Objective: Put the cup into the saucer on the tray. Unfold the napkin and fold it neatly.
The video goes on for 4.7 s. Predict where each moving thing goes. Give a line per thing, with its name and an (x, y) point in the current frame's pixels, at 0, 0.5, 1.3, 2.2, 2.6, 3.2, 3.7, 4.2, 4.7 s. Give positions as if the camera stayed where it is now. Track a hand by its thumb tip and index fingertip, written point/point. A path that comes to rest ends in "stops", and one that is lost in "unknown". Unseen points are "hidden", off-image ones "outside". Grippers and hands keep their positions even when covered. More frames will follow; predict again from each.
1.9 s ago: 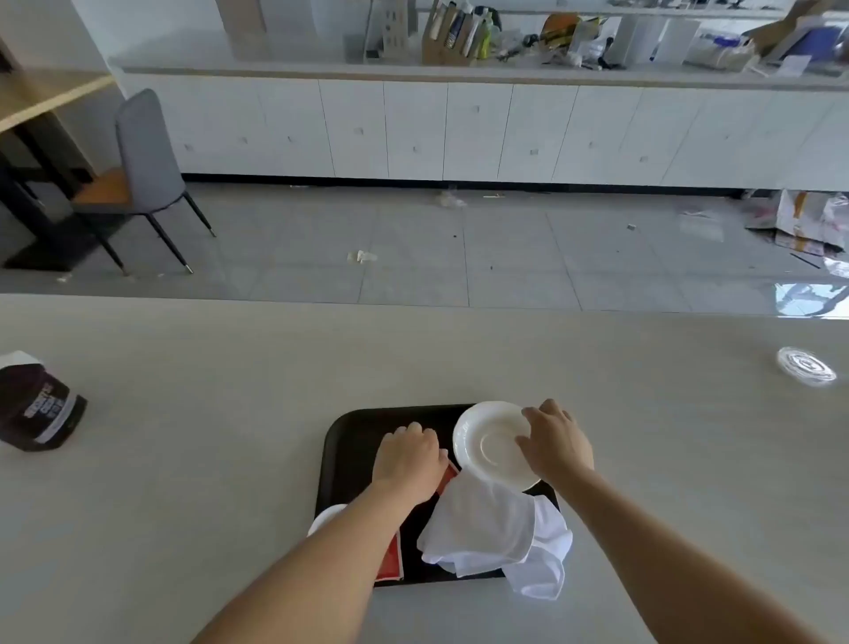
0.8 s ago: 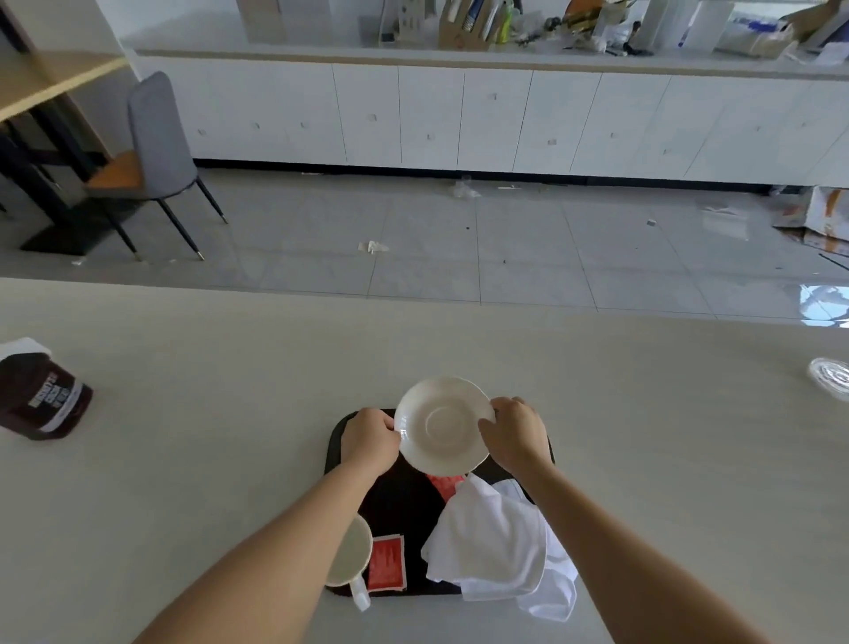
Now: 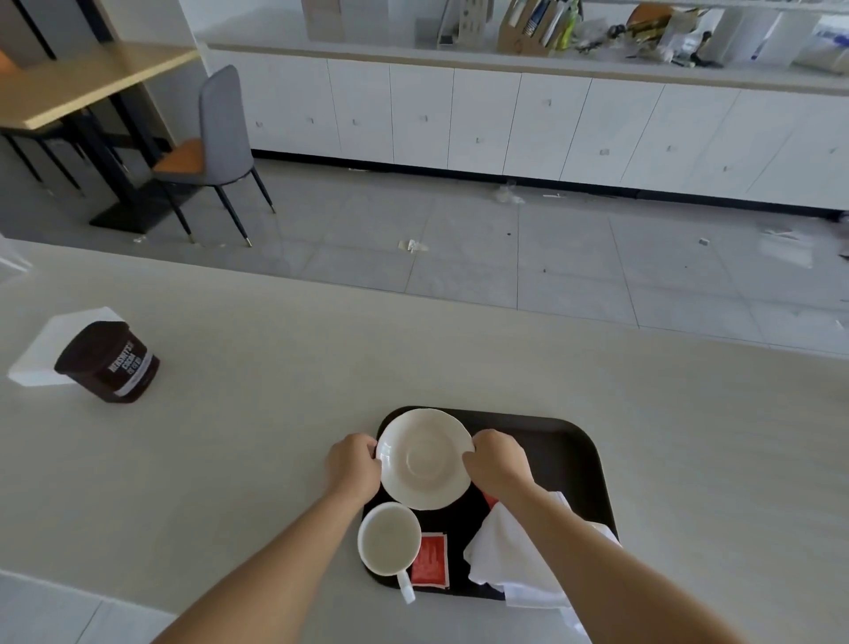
white cup: (390, 540) (390, 540) (384, 540) (428, 441) stops
white cloth napkin: (520, 558) (520, 558) (520, 558) (520, 558) (520, 558) (520, 558) (520, 558) (520, 558) (555, 549)
left hand: (367, 465)/(376, 462) (359, 464)/(374, 453) (350, 489)/(342, 455) (351, 486)/(342, 453) (352, 487)/(342, 453) (351, 487)/(341, 454) (351, 487)/(341, 454) (344, 496)/(335, 465) (528, 568)/(506, 494)
right hand: (479, 462)/(480, 467) (471, 457)/(465, 443) (399, 573)/(420, 592) (434, 464)/(431, 488) (425, 465)/(424, 489) (414, 464)/(418, 486) (440, 505)/(448, 498) (481, 499)/(474, 496) (547, 553)/(569, 499)

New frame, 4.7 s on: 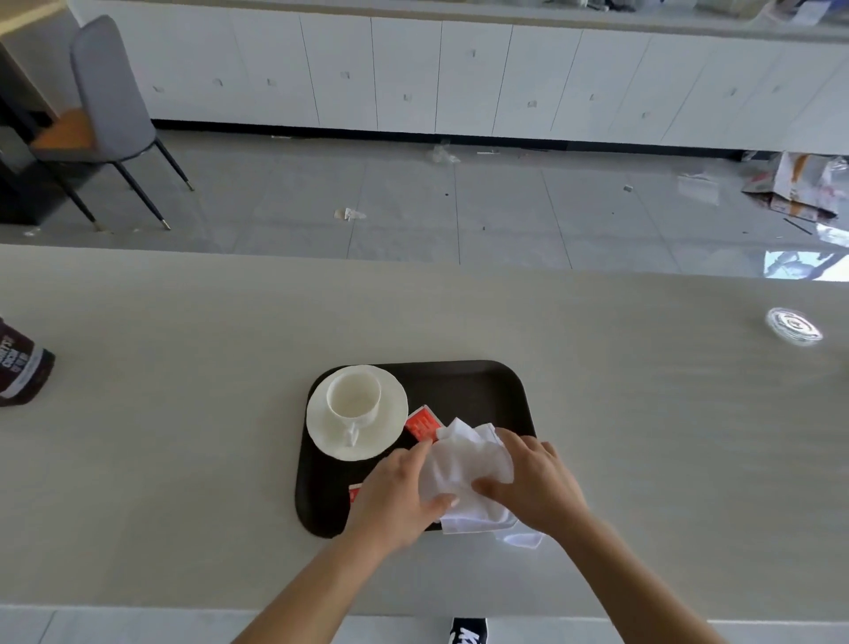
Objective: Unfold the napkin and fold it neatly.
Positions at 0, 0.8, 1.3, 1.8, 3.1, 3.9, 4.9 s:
white cloth napkin: (470, 471) (577, 409) (697, 413) (680, 473) (724, 407) (701, 412) (684, 417)
left hand: (455, 496)/(434, 434) (541, 402)/(539, 391) (665, 393)/(650, 397) (638, 425)/(646, 421) (630, 406)/(611, 378) (617, 391)/(601, 364) (618, 415)/(606, 392)
right hand: (474, 480)/(494, 430) (595, 401)/(609, 397) (768, 397)/(738, 381) (728, 480)/(730, 468) (762, 465)/(779, 433) (784, 445)/(791, 417) (760, 500)/(752, 492)

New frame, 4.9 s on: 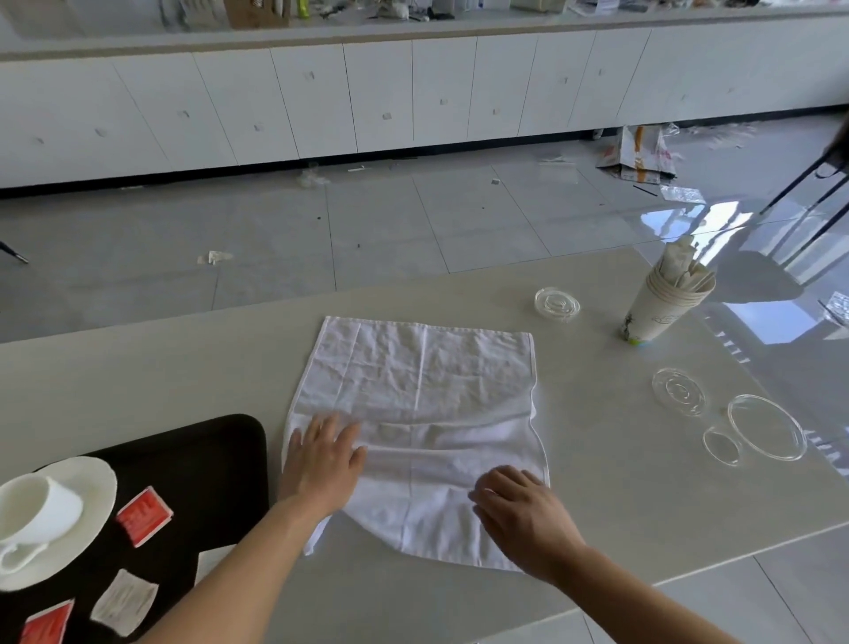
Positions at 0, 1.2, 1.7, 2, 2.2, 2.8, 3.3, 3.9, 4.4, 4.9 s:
white cloth napkin: (419, 432) (425, 459) (430, 465) (431, 467) (431, 467) (433, 486) (431, 469) (421, 447) (419, 430) (417, 429)
left hand: (359, 444)/(358, 420) (371, 496)/(345, 449) (365, 515)/(354, 471) (352, 635)/(342, 613) outside/(343, 643) outside (299, 559)/(303, 554) (292, 427)/(295, 424) (297, 367)/(301, 369) (369, 408)/(350, 376)
right hand: (477, 506)/(476, 497) (497, 497)/(493, 448) (498, 501)/(500, 449) (560, 542)/(562, 533) (575, 597)/(570, 553) (581, 583)/(585, 586) (572, 527)/(579, 531) (527, 399)/(529, 405) (496, 343)/(498, 347) (413, 408)/(420, 371)

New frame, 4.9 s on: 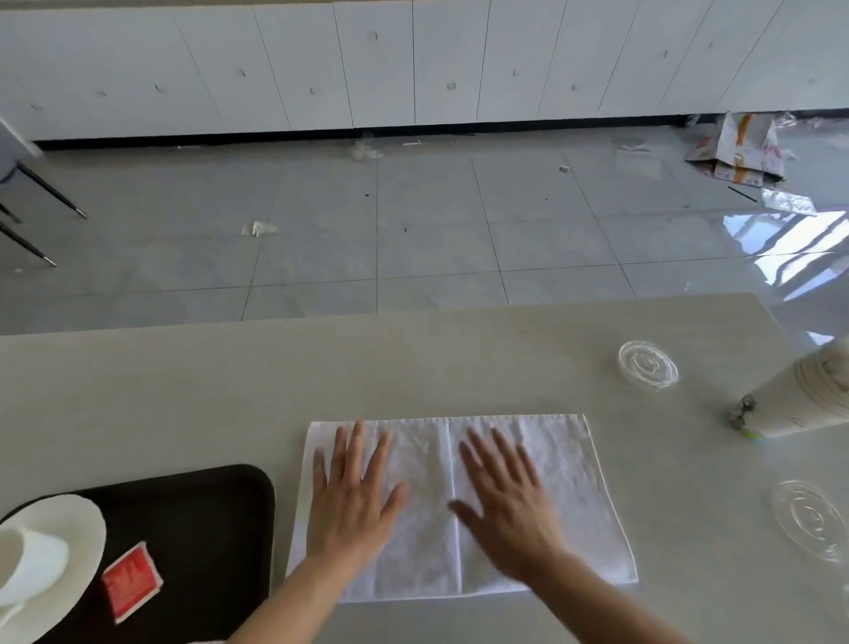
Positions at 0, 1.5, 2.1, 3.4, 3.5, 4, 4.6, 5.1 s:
white cloth napkin: (454, 507) (475, 538) (477, 542) (546, 523) (548, 523) (565, 538) (513, 541) (433, 553)
left hand: (399, 482)/(381, 433) (360, 631)/(310, 619) (322, 616)/outside (638, 596)/(644, 623) (656, 604)/(652, 615) (552, 535)/(533, 474) (505, 553)/(470, 489) (413, 572)/(384, 499)
right hand: (454, 495)/(467, 441) (567, 563)/(587, 496) (564, 558)/(581, 497) (608, 470)/(622, 485) (612, 478)/(622, 491) (623, 501)/(633, 467) (549, 581)/(571, 519) (459, 614)/(486, 537)

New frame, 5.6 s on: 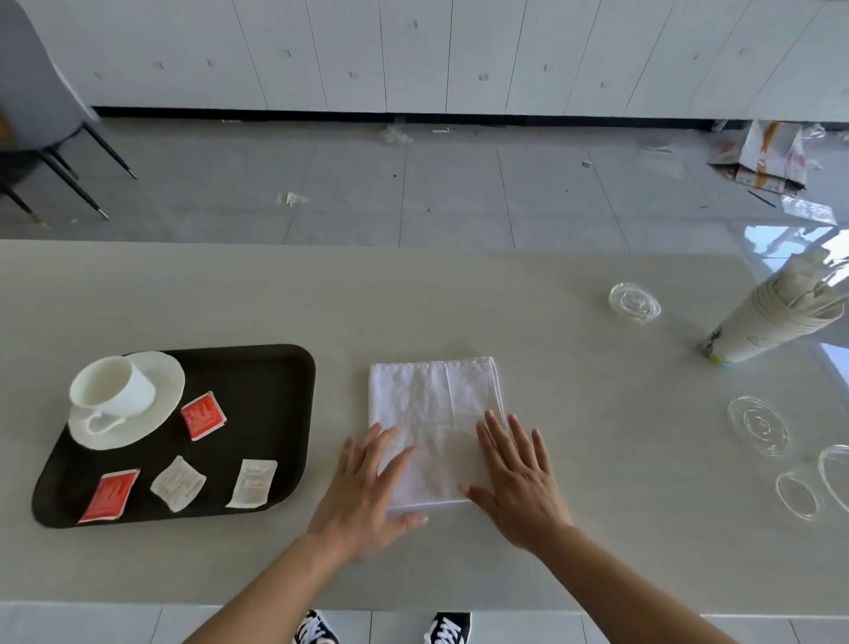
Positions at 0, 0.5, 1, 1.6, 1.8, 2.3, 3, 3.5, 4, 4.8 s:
white cloth napkin: (436, 430) (440, 437) (446, 449) (448, 432) (448, 432) (440, 432) (444, 434) (450, 432) (454, 433) (475, 429)
left hand: (420, 507)/(410, 448) (378, 496)/(378, 507) (395, 512)/(397, 476) (388, 441)/(383, 401) (386, 441)/(382, 408) (424, 440)/(404, 395) (418, 440)/(392, 394) (404, 430)/(378, 435) (388, 443)/(383, 446) (442, 414)/(437, 426)
right hand: (465, 480)/(483, 424) (492, 528)/(490, 488) (511, 467)/(508, 470) (502, 405)/(509, 413) (500, 407)/(508, 408) (458, 434)/(476, 393) (471, 432)/(491, 391) (426, 421)/(435, 396) (439, 464)/(447, 428) (503, 442)/(508, 439)

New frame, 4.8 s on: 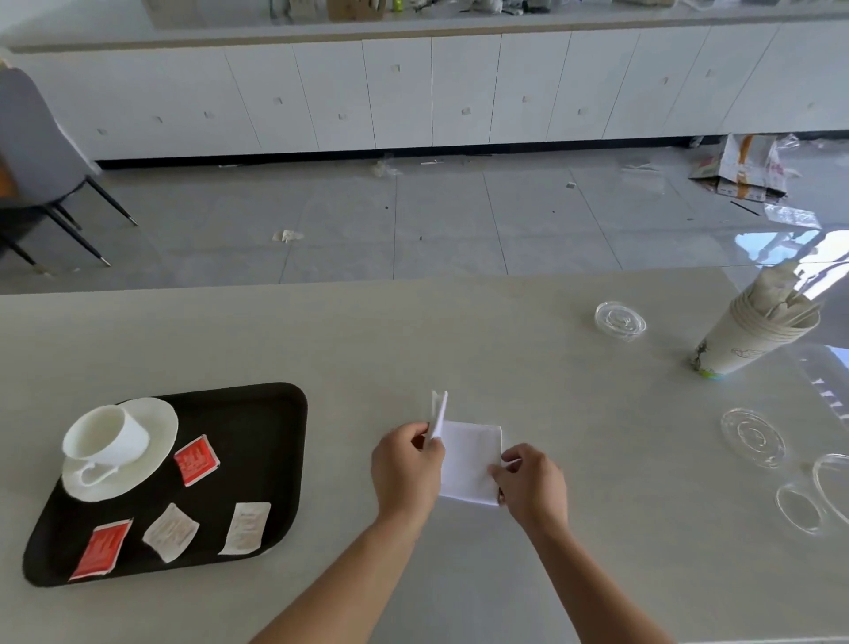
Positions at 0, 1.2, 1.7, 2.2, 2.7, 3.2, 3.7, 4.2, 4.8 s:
white cloth napkin: (466, 458) (469, 449) (476, 469) (450, 453) (448, 459) (439, 464) (336, 442) (252, 427) (248, 423)
left hand: (430, 446)/(425, 459) (482, 470)/(477, 458) (478, 481)/(469, 423) (449, 517)/(455, 492) (431, 485)/(421, 477) (412, 486)/(415, 471) (313, 473)/(310, 458) (233, 448)/(231, 433) (228, 441)/(228, 425)
right hand: (496, 470)/(501, 466) (489, 436)/(484, 426) (484, 435)/(487, 448) (489, 456)/(495, 463) (477, 480)/(487, 487) (471, 495)/(477, 492) (368, 465)/(374, 461) (281, 448)/(284, 446) (272, 441)/(281, 428)

